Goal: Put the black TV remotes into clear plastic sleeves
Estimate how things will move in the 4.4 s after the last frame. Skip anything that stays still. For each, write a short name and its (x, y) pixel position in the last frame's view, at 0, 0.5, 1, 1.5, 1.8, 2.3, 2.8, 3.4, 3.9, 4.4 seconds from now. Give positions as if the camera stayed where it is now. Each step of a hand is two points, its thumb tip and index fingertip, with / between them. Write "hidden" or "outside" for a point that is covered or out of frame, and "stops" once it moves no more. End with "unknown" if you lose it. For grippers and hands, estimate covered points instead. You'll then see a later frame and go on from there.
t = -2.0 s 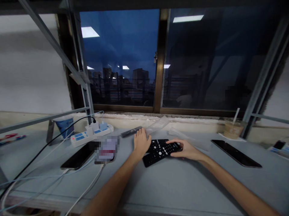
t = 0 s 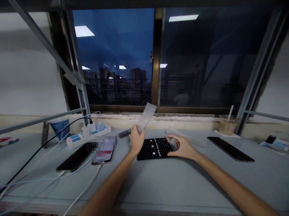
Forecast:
clear plastic sleeve: (145, 118) (165, 135) (184, 129) (181, 134) (180, 134) stops
left hand: (142, 131)/(140, 128) (153, 142)/(155, 134) (140, 134)/(139, 128) (132, 131)/(132, 128) (134, 132)/(131, 127) (133, 134)/(132, 129) (133, 134)/(133, 132) stops
right hand: (168, 155)/(164, 138) (174, 132)/(175, 127) (196, 129)/(199, 126) (190, 134)/(188, 130) (192, 136)/(187, 133) (194, 135)/(189, 134) (186, 139)/(184, 136) (180, 137)/(179, 137) (184, 135)/(181, 136) (181, 140)/(180, 136)

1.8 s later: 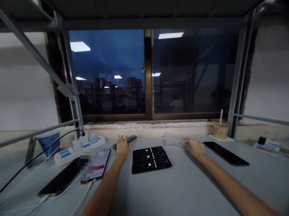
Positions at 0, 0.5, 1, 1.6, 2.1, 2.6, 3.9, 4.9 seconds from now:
black remote in clear sleeve: (125, 142) (125, 143) (125, 143) (126, 143) (126, 143) (126, 143) (138, 137) (143, 146)
left hand: (129, 143)/(126, 137) (128, 144)/(127, 139) (128, 145)/(128, 142) (129, 145)/(128, 142) (129, 145)/(128, 142) (129, 145)/(127, 142) (139, 141)/(141, 131) (146, 149)/(150, 141)
right hand: (188, 143)/(183, 140) (189, 142)/(185, 141) (182, 146)/(180, 143) (176, 145)/(176, 145) (180, 142)/(178, 143) (177, 147)/(176, 143) (174, 140)/(171, 138) (168, 147)/(167, 147)

